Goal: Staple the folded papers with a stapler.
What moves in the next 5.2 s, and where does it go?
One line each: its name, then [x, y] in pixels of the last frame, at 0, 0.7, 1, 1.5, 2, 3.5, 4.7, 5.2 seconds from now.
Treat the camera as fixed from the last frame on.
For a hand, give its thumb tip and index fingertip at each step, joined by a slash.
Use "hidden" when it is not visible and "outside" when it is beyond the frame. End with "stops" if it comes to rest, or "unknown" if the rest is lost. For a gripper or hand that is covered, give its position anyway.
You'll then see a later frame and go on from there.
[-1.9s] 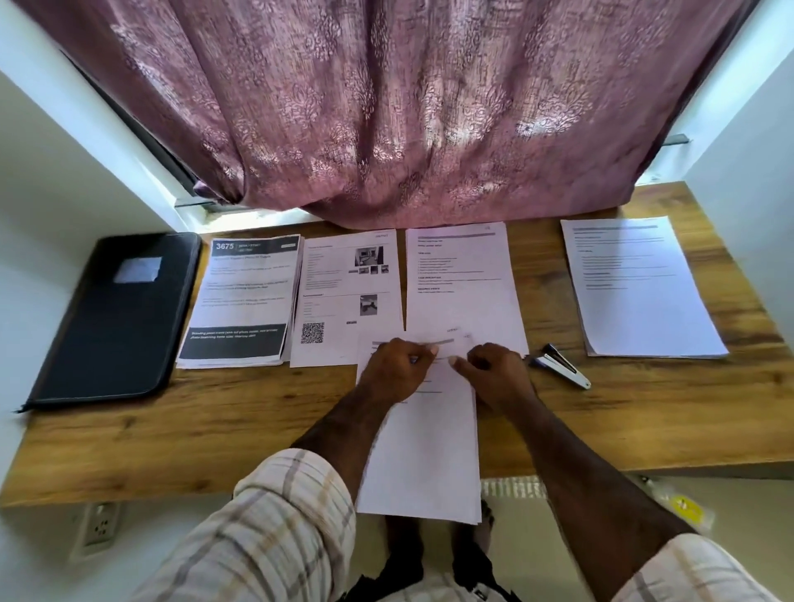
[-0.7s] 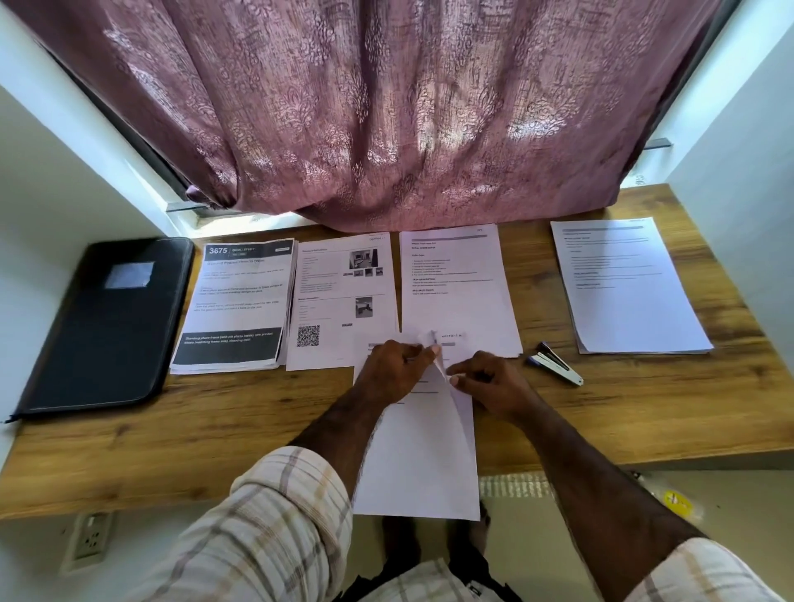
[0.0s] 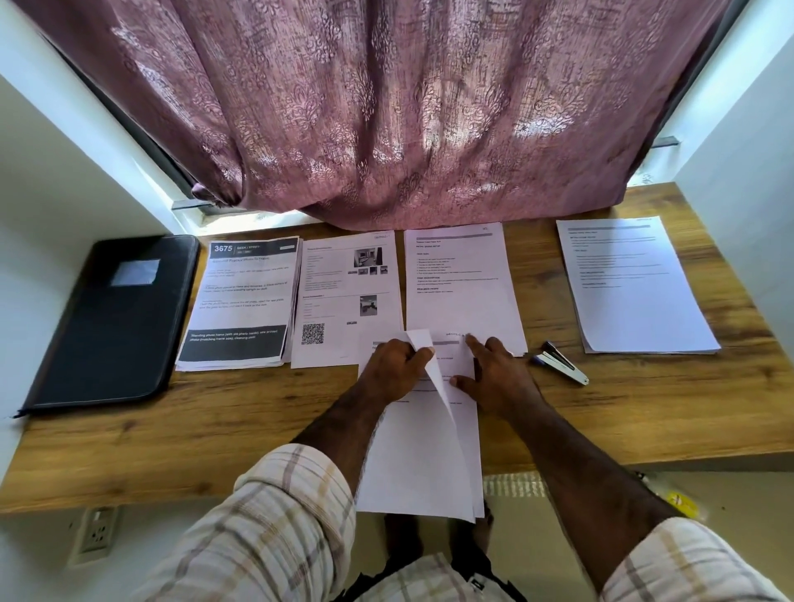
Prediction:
right hand: [451, 377]/[470, 335] [449, 378]/[462, 332] [447, 376]/[466, 335] [451, 359]/[470, 351] [458, 354]/[459, 352] [459, 375]/[467, 334] [452, 382]/[472, 337] [451, 369]/[475, 346]

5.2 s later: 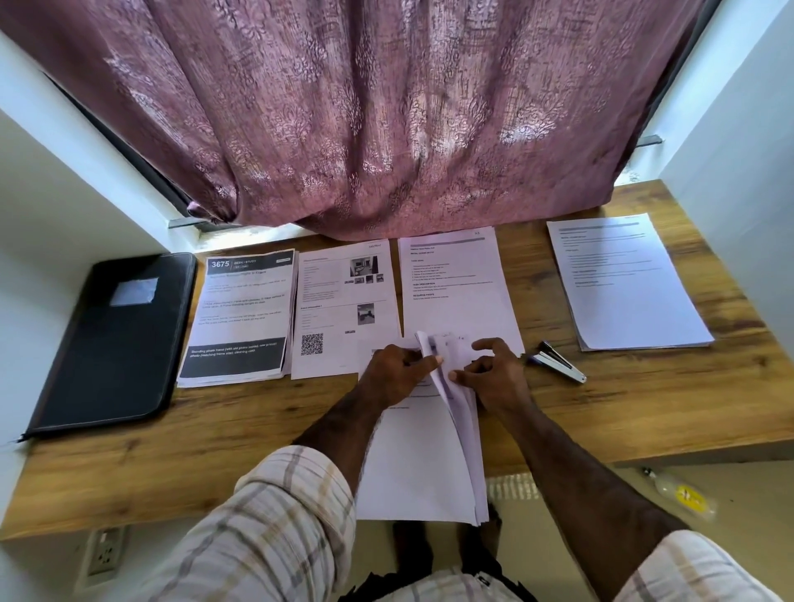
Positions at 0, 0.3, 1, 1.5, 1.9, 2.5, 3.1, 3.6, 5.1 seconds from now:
thin set of printed sheets: [423, 429] [424, 429] [423, 430] [423, 428] [424, 428] [425, 420] [429, 352] [423, 376] [351, 415]
small metal stapler: [557, 362] [557, 362] [557, 362] [557, 362] [557, 362] [557, 362] [557, 362] [557, 362] [426, 354]
left hand: [435, 356]/[430, 364] [437, 352]/[432, 368] [440, 353]/[436, 364] [433, 344]/[428, 367] [429, 343]/[426, 369] [410, 349]/[402, 340] [398, 294]/[397, 286] [426, 318]/[418, 317] [365, 356]/[367, 353]
right hand: [450, 374]/[472, 349] [443, 377]/[460, 356] [472, 379]/[460, 350] [463, 358]/[476, 360] [450, 360]/[467, 364] [458, 360]/[463, 357] [488, 314]/[488, 303] [458, 288]/[457, 286] [444, 362]/[414, 343]

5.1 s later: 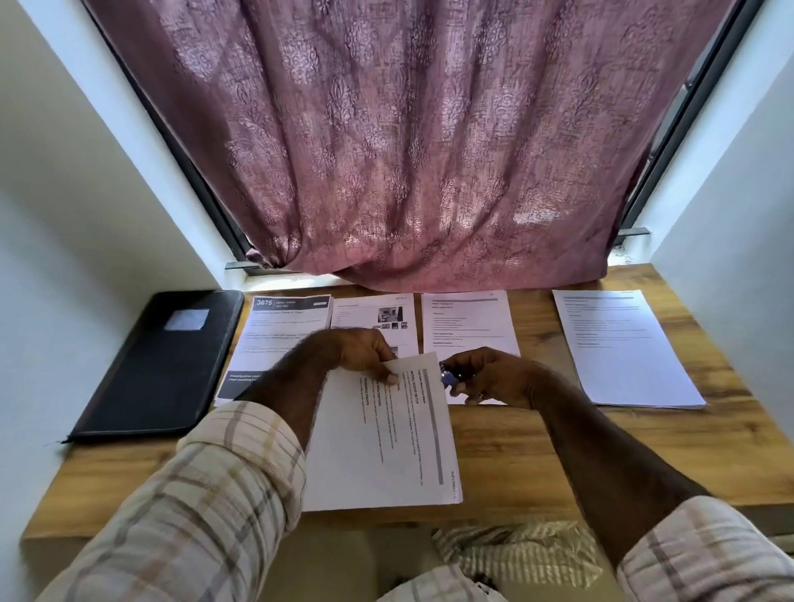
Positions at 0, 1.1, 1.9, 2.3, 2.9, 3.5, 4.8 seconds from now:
thin set of printed sheets: [378, 434] [369, 434] [372, 433] [380, 427] [383, 400] [422, 370] [535, 349]
small metal stapler: [453, 376] [451, 372] [451, 378] [452, 380] [489, 384] [499, 433] [499, 433]
left hand: [396, 382]/[396, 381] [397, 389]/[395, 384] [401, 389]/[400, 386] [403, 390]/[401, 385] [393, 360]/[388, 357] [406, 325]/[408, 326] [505, 309]/[499, 318]
right hand: [463, 394]/[437, 376] [435, 387]/[434, 380] [441, 387]/[443, 385] [443, 389]/[442, 387] [471, 393]/[478, 396] [480, 398]/[467, 384] [567, 340]/[568, 332]

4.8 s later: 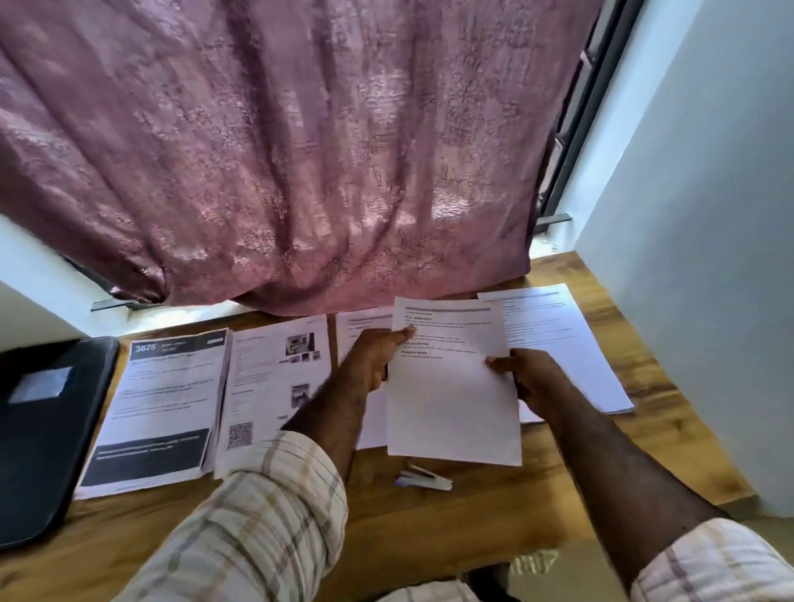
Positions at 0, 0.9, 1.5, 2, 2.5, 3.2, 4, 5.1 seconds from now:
thin set of printed sheets: [453, 379] [552, 347] [553, 348] [555, 347] [549, 352] stops
small metal stapler: [424, 478] [424, 478] [424, 478] [424, 478] [424, 478] [424, 478] [429, 486] [476, 355]
thick stack of printed sheets: [362, 335] [362, 335] [362, 335] [362, 335] [362, 335] [362, 335] [362, 335] [392, 368]
left hand: [419, 331]/[415, 341] [506, 326]/[493, 329] [510, 330]/[490, 333] [510, 328]/[490, 333] [464, 319]/[428, 322] [338, 363]/[322, 376] [344, 362]/[322, 369] [359, 363]/[341, 363]
right hand: [487, 362]/[489, 350] [586, 328]/[587, 325] [596, 332]/[593, 323] [598, 331]/[596, 338] [545, 321]/[545, 318] [420, 364]/[433, 363] [397, 489]/[386, 447] [424, 361]/[434, 367]

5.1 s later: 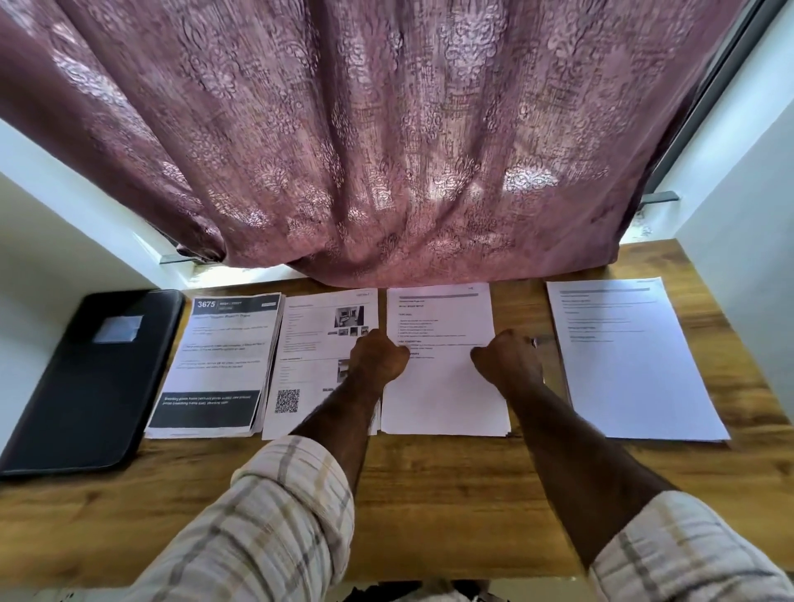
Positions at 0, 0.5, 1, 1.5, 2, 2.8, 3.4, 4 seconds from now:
thick stack of printed sheets: [443, 356] [441, 356] [449, 359] [444, 366] [431, 424] [436, 416] [445, 491] [467, 489]
left hand: [408, 346]/[390, 342] [410, 351]/[395, 345] [406, 336]/[380, 347] [411, 368]/[407, 340] [384, 435]/[380, 412] [392, 439]/[389, 414] [392, 484]/[394, 471] [412, 442]/[400, 441]
right hand: [480, 354]/[490, 361] [470, 340]/[483, 351] [492, 358]/[491, 351] [465, 390]/[474, 354] [432, 459]/[453, 425] [438, 467]/[457, 429] [481, 469]/[489, 454] [512, 449]/[521, 432]

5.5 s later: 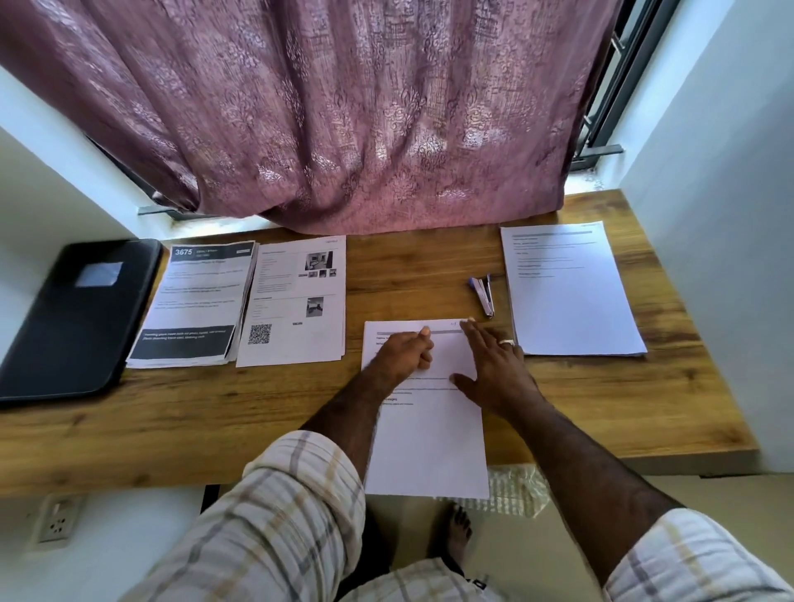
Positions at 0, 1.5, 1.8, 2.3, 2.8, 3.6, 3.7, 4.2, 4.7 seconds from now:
left hand: [426, 327]/[433, 350] [437, 353]/[426, 341] [434, 353]/[425, 343] [442, 355]/[429, 341] [435, 354]/[425, 345] [431, 348]/[423, 344] [433, 349]/[424, 344] [435, 365]/[426, 351] [432, 362]/[427, 348]
right hand: [453, 378]/[465, 323] [463, 380]/[454, 343] [454, 386]/[470, 323] [470, 386]/[457, 354] [457, 373]/[476, 347] [457, 389]/[469, 331] [459, 376]/[471, 337] [439, 379]/[453, 362] [467, 353]/[469, 361]

